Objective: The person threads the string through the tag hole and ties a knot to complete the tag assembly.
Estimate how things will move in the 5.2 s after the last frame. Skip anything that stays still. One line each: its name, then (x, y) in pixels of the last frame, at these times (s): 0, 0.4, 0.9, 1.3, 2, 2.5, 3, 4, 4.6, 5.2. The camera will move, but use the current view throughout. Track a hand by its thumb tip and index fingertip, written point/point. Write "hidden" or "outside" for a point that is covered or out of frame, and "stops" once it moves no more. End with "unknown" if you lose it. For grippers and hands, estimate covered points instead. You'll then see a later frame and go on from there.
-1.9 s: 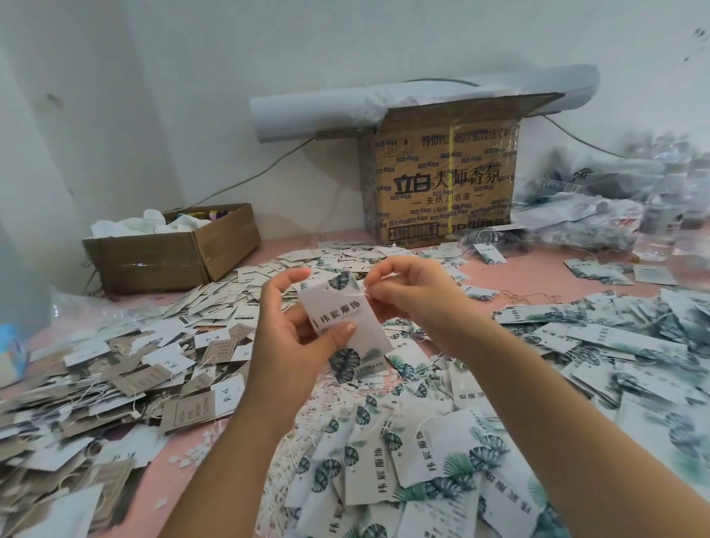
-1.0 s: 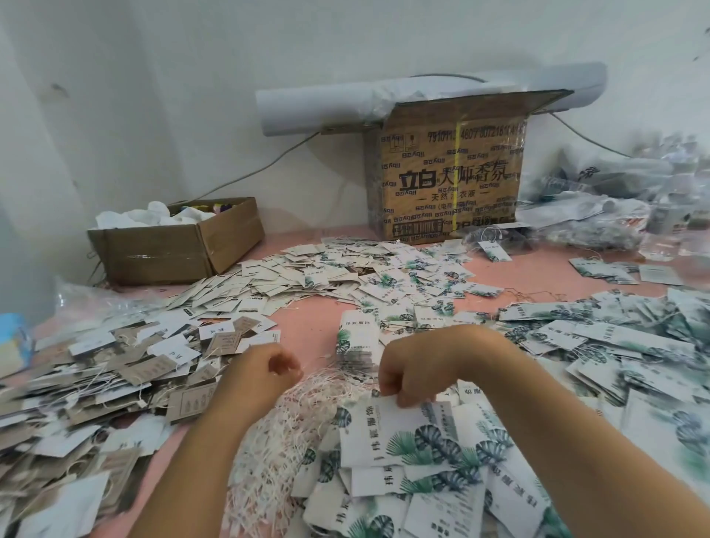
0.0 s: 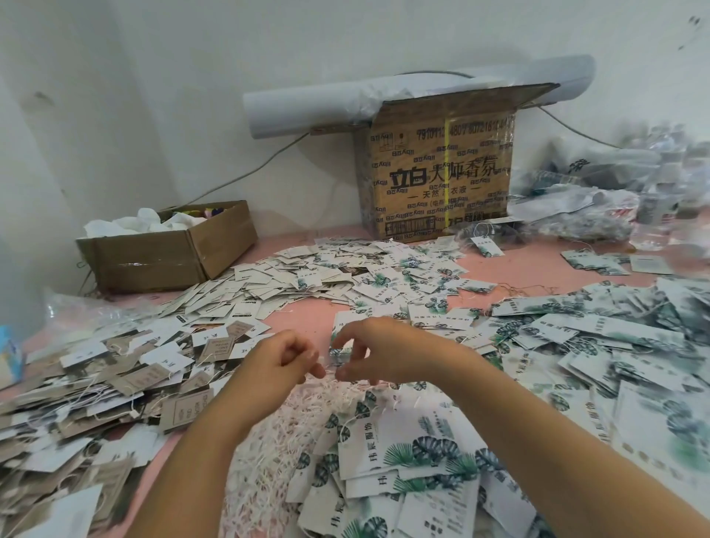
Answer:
white leaf-print hang tag: hidden hidden hidden hidden hidden hidden (353, 331) (353, 331) (344, 341) (295, 325)
thin white string: (323, 367) (325, 349) (333, 337) (340, 328) (349, 369) (339, 357) hidden hidden hidden hidden
left hand: (316, 349)/(318, 358) (324, 341)/(326, 349) (325, 352)/(314, 372) (334, 348)/(342, 357) (351, 364)/(353, 374) (341, 354)/(347, 363) (333, 352)/(330, 349) (323, 349)/(329, 342) (316, 342)/(331, 348) (290, 344)/(289, 346)
right hand: (331, 371)/(327, 344) (322, 348)/(326, 359) (340, 307)/(347, 323) (346, 293)/(347, 301) (414, 341)/(403, 327) (357, 335)/(340, 338) (351, 355)/(360, 337) (353, 333)/(356, 329) (347, 354)/(330, 349) (385, 354)/(411, 352)

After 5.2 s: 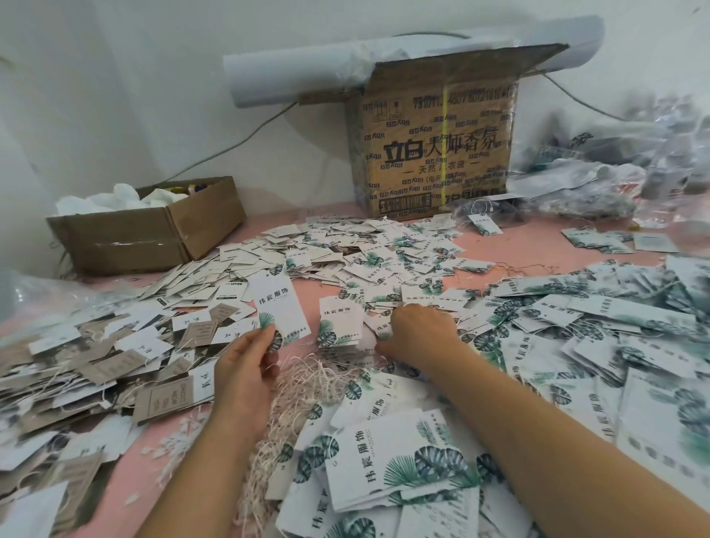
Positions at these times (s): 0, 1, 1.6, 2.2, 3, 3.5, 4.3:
white leaf-print hang tag: (280, 308) (283, 308) (298, 315) (321, 348) (313, 349) (326, 350) (329, 351)
white leaf-print backing card: (378, 326) (380, 322) (349, 286) (338, 315) hidden hidden hidden
left hand: (273, 329)/(272, 331) (279, 329)/(277, 329) (303, 343)/(296, 332) (308, 334)/(316, 342) (289, 324)/(298, 336) (311, 332)/(322, 333) (315, 326)/(329, 327)
right hand: (376, 338)/(404, 335) (385, 336)/(406, 333) (345, 309)/(360, 267) (319, 348)/(345, 357) (348, 306)/(339, 300) (334, 319)/(322, 318) (321, 334)/(329, 338)

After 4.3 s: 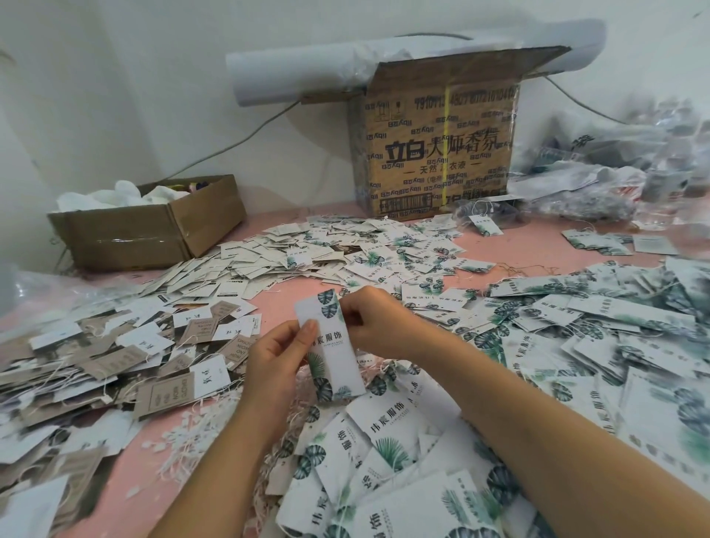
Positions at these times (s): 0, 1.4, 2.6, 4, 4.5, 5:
white leaf-print hang tag: (331, 348) (325, 331) (320, 324) (321, 353) (316, 353) (325, 355)
thin white string: hidden (322, 282) (319, 285) (325, 296) stops
left hand: (317, 323)/(331, 324) (312, 287)/(321, 282) (292, 295)/(295, 286) (323, 293)/(322, 293) (325, 291)/(332, 289) (329, 294)/(335, 294)
right hand: (323, 331)/(330, 335) (317, 270)/(319, 272) (317, 283)/(317, 290) (323, 292)/(325, 297) (320, 285)/(326, 289) (324, 290)/(325, 288)

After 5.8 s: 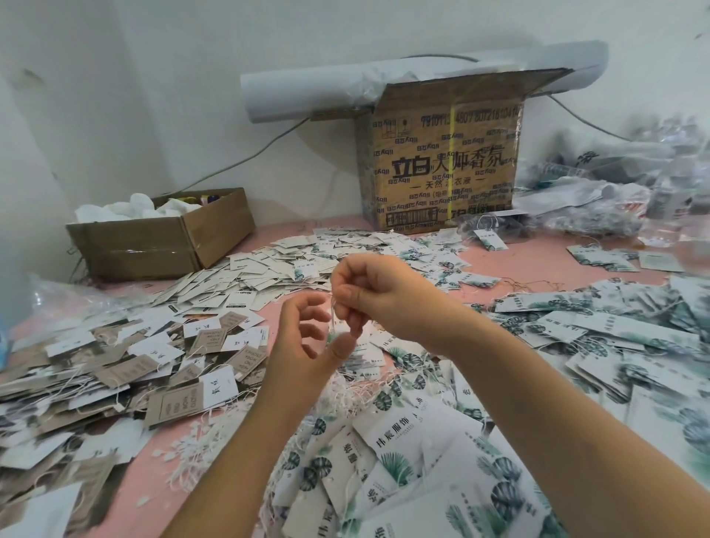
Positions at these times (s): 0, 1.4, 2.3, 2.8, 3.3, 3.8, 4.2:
white leaf-print hang tag: (336, 342) (306, 327) (369, 448) (388, 473) (391, 481) stops
thin white string: hidden hidden hidden (320, 384) (330, 349) (347, 327) (341, 342)
left hand: (358, 342)/(335, 299) (313, 289)/(300, 262) (319, 369)/(321, 364) (317, 384)/(323, 385) (333, 338)/(336, 354) (347, 336)/(339, 343) (335, 341)/(344, 338)
right hand: (333, 294)/(337, 301) (322, 310)/(310, 320) (384, 412)/(372, 420) (358, 418)/(364, 417) (323, 367)/(329, 360) (354, 310)/(355, 323) (381, 344)/(366, 321)

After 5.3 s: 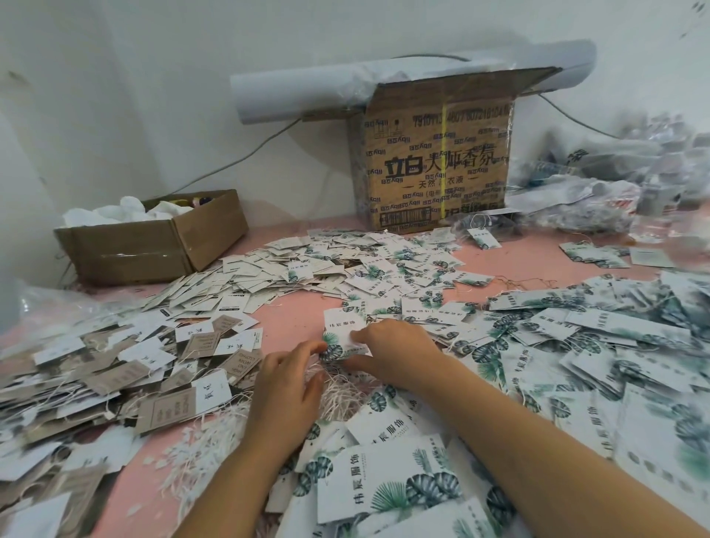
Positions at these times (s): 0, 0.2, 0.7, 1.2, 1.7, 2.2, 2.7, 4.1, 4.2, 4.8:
white leaf-print hang tag: (344, 328) (344, 328) (344, 328) (341, 329) (330, 313) (305, 320) (307, 334) (291, 304) (282, 302) (319, 308)
white leaf-print backing card: hidden hidden hidden hidden hidden (384, 338) (386, 339) (318, 348) (309, 345) (343, 328)
left hand: (323, 367)/(326, 335) (324, 366)/(326, 334) (318, 369)/(327, 349) (315, 370)/(328, 344) (330, 357)/(321, 324) (289, 334)/(309, 326) (303, 355)/(304, 342) (310, 318)/(304, 325) (300, 292)/(290, 316) (309, 297)/(294, 290)
right hand: (338, 354)/(350, 333) (337, 352)/(353, 335) (339, 343)/(356, 323) (343, 342)/(370, 339) (359, 318)/(363, 328) (382, 340)/(408, 339) (387, 348)/(410, 340) (314, 317)/(328, 322) (310, 321)/(320, 321) (322, 284)/(321, 292)

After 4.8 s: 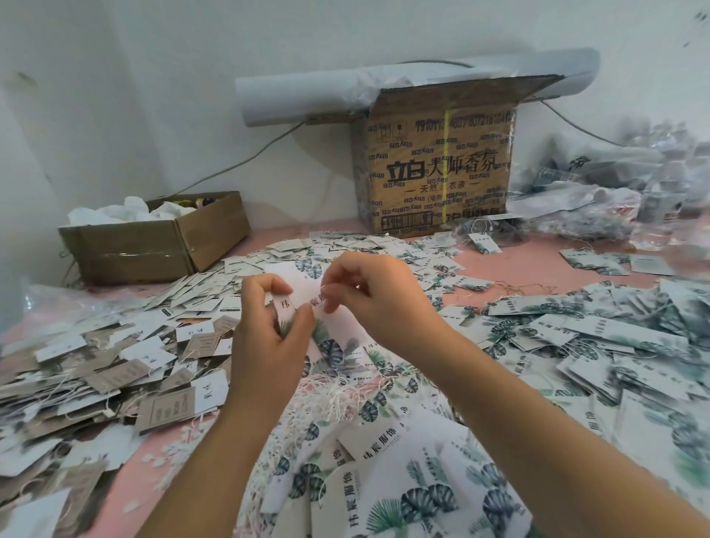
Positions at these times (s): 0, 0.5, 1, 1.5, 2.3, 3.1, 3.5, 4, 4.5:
white leaf-print hang tag: (316, 311) (323, 311) (328, 309) (335, 308) (340, 338) (285, 345) (307, 368) (330, 366) (332, 365)
thin white string: (319, 297) (327, 273) (328, 275) (326, 270) (314, 290) (265, 306) (321, 291) (325, 303) (326, 302)
left hand: (308, 300)/(294, 292) (321, 303)/(303, 265) (337, 298)/(332, 281) (352, 332)/(341, 290) (307, 301)/(317, 289) (239, 285)/(240, 285) (296, 291)/(294, 282) (321, 300)/(313, 299) (325, 303)/(317, 302)
right hand: (322, 286)/(320, 294) (329, 267)/(325, 273) (329, 268)/(327, 274) (329, 263)/(331, 271) (319, 285)/(320, 295) (365, 288)/(364, 301) (341, 292)/(342, 293) (324, 300)/(324, 304) (326, 303)/(333, 300)

